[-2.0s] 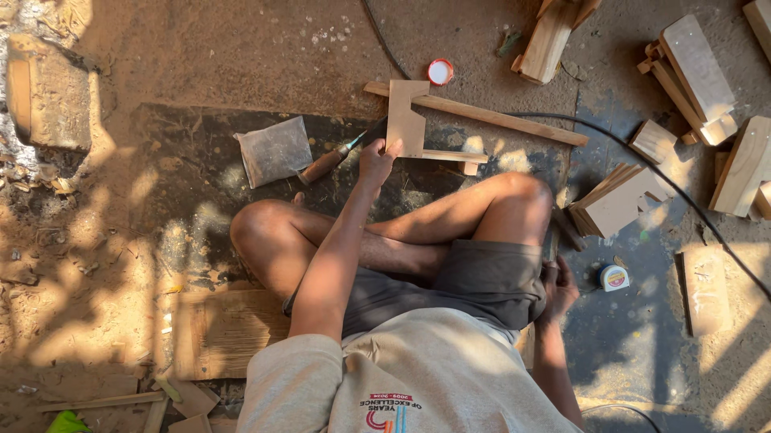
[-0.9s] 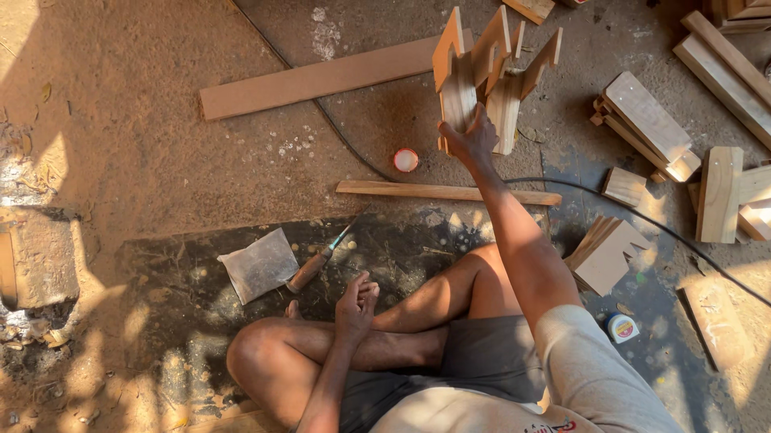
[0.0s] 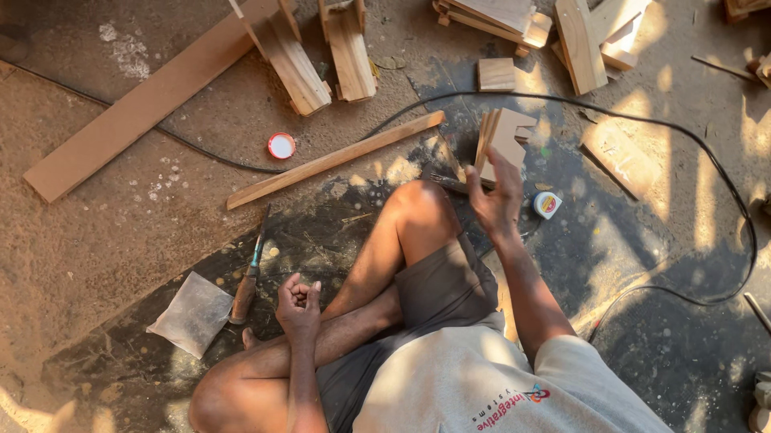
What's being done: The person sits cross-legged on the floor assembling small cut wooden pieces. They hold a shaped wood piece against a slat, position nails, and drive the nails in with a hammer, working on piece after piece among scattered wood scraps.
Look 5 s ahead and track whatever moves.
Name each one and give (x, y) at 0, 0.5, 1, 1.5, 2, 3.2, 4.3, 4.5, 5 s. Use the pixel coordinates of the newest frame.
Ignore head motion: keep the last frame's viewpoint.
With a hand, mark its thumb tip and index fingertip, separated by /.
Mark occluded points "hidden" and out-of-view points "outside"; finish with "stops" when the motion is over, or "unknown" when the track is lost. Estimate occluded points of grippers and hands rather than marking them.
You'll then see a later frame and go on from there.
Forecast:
wooden base board with cross block: (492, 12) (492, 12) (479, 2) (484, 5) (327, 227) (302, 233) stops
left hand: (317, 284)/(298, 273) (307, 292)/(290, 283) (308, 301)/(289, 291) (312, 296)/(294, 287) (316, 290)/(262, 278) (306, 271)/(282, 254) stops
right hand: (467, 168)/(488, 146) (512, 114)/(542, 92) (476, 44)/outside (479, 43)/(480, 33) (375, 198)/(358, 191) (276, 153)/(268, 122) (300, 147)/(287, 136) (310, 151)/(294, 136) (340, 218)/(316, 211)

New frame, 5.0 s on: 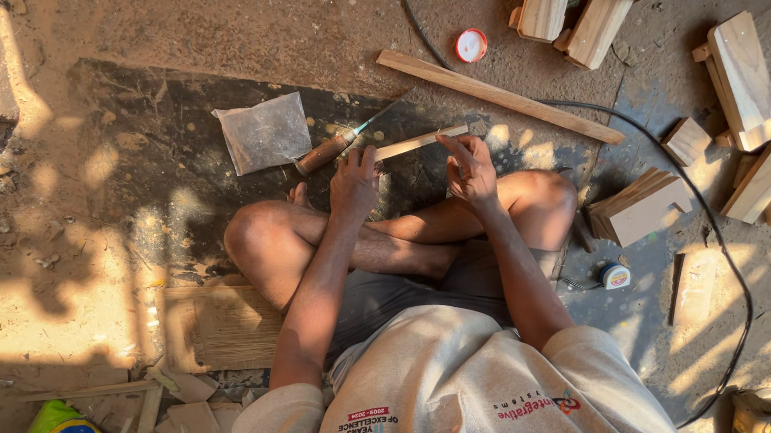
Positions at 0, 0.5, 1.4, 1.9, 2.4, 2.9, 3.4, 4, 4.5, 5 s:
wooden base board with cross block: (416, 143) (415, 143) (413, 143) (413, 144) (412, 143) (412, 143) (404, 145) (394, 140) (395, 137) (407, 143)
notched fibreboard side panel: (648, 212) (648, 212) (648, 212) (648, 212) (648, 212) (648, 212) (648, 212) (643, 207) (642, 204) (635, 150)
left hand: (377, 178)/(371, 146) (376, 176)/(370, 147) (375, 176)/(369, 147) (374, 176)/(369, 147) (373, 175)/(368, 147) (374, 176)/(368, 148) (368, 178)/(362, 147) (359, 171)/(353, 139) (362, 168)/(355, 135) (371, 175)/(367, 148)
right hand: (453, 158)/(443, 135) (459, 161)/(451, 132) (440, 177)/(461, 132) (449, 166)/(472, 123) (426, 176)/(438, 133) (426, 179)/(446, 137) (497, 165)/(544, 137) (596, 207)/(694, 224) (598, 206)/(694, 218) (588, 172)/(690, 165)

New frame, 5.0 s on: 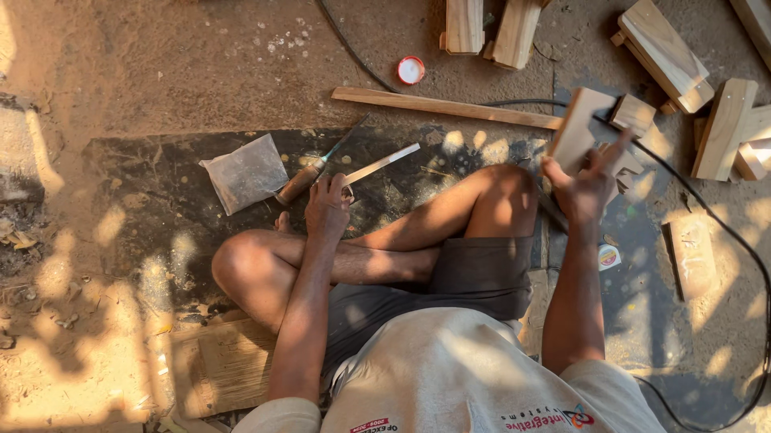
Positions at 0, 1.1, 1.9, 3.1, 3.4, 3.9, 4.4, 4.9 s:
wooden base board with cross block: (377, 165) (381, 164) (338, 188) (370, 175) (365, 177) (337, 189) stops
notched fibreboard side panel: (581, 130) (440, 102) (384, 126) (372, 128) (375, 128) (382, 124) stops
left hand: (351, 200)/(342, 176) (373, 193)/(357, 162) (394, 174)/(381, 149) (382, 171)/(368, 151) (384, 170)/(369, 150) (392, 164)/(377, 144) (395, 168)/(383, 147) (393, 165)/(384, 154)
right hand: (546, 160)/(635, 133) (451, 125)/(476, 89) (410, 130)/(419, 97) (411, 90)/(416, 81) (428, 90)/(439, 71) (420, 144)/(438, 121) (412, 147)/(435, 118) (413, 146)/(435, 117)

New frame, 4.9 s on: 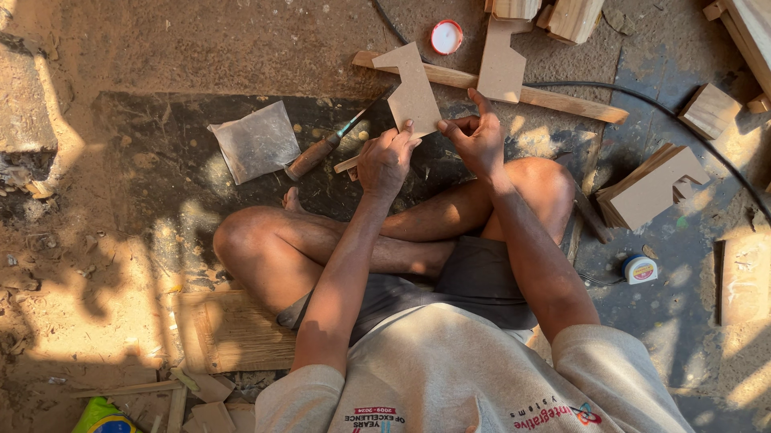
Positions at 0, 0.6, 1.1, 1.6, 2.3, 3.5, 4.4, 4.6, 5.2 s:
wooden base board with cross block: (352, 162) (352, 159) (355, 157) (382, 144) (387, 142) (385, 144) (384, 144) (384, 145) (377, 149)
clear plastic bag of nails: (255, 142) (255, 142) (255, 142) (255, 142) (246, 146) (256, 152) (260, 148) (256, 146) (243, 155)
left hand: (418, 142)/(409, 128) (422, 134)/(413, 122) (424, 137)/(417, 115) (305, 142)/(289, 100) (261, 152)/(239, 113) (281, 147)/(246, 140) (272, 142)/(249, 141) (263, 136)/(226, 131) (295, 156)/(289, 151)
right hand: (442, 123)/(472, 90) (443, 117)/(479, 77) (448, 117)/(477, 76) (448, 115)/(478, 73) (452, 113)/(483, 73) (450, 115)/(482, 74) stops

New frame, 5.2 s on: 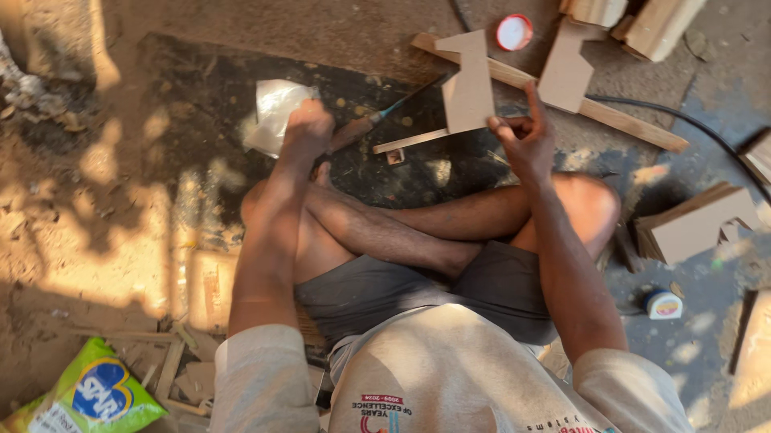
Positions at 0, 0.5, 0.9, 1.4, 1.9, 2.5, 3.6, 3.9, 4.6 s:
wooden base board with cross block: (416, 140) (421, 140) (385, 150) (384, 152) (382, 153) (383, 152) (384, 151) stops
claw hammer: (626, 244) (626, 244) (626, 244) (626, 244) (626, 244) (626, 244) (626, 244) (626, 244) (611, 225)
left hand: (329, 133)/(324, 127) (398, 116)/(406, 111) (461, 125)/(466, 119) (460, 130)/(459, 118) (455, 130)/(456, 114) (456, 129)/(456, 114) (466, 129)/(470, 127) (463, 130)/(471, 128) (456, 127)/(463, 127)
right hand: (493, 122)/(533, 81) (483, 128)/(524, 88) (478, 129)/(519, 90) (475, 131)/(517, 90) (474, 131)/(514, 91) (474, 130)/(513, 91) (474, 130)/(512, 91) (477, 128)/(515, 91) (612, 254)/(648, 245)

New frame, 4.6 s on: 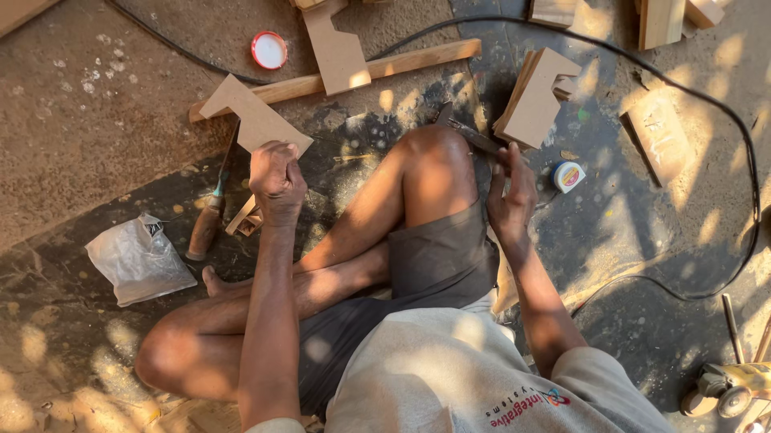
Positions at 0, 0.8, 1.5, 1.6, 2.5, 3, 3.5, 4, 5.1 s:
wooden base board with cross block: (243, 214) (250, 208) (257, 202) (258, 203) (256, 203) (255, 205) (255, 205) (255, 205) (251, 212)
notched fibreboard side panel: (260, 120) (261, 111) (264, 105) (264, 106) (263, 107) (264, 109) (265, 109) (264, 109) (271, 111)
claw hammer: (479, 140) (531, 137) (347, 132) (343, 136) (342, 124) (344, 123) (338, 135) (350, 125) (310, 82)
left hand: (290, 152)/(294, 150) (305, 145)/(303, 142) (314, 139)/(292, 130) (315, 140)/(293, 130) (313, 142)/(297, 134) (311, 146)/(295, 136) (311, 144)/(297, 139) (310, 146)/(297, 139) (317, 154)/(290, 119)
right hand: (496, 162)/(515, 137) (533, 166)/(580, 139) (377, 155)/(353, 130) (377, 153)/(350, 131) (377, 143)/(351, 120) (372, 144)/(347, 116) (379, 149)/(351, 126) (377, 151)/(352, 123) (317, 129)/(319, 66)

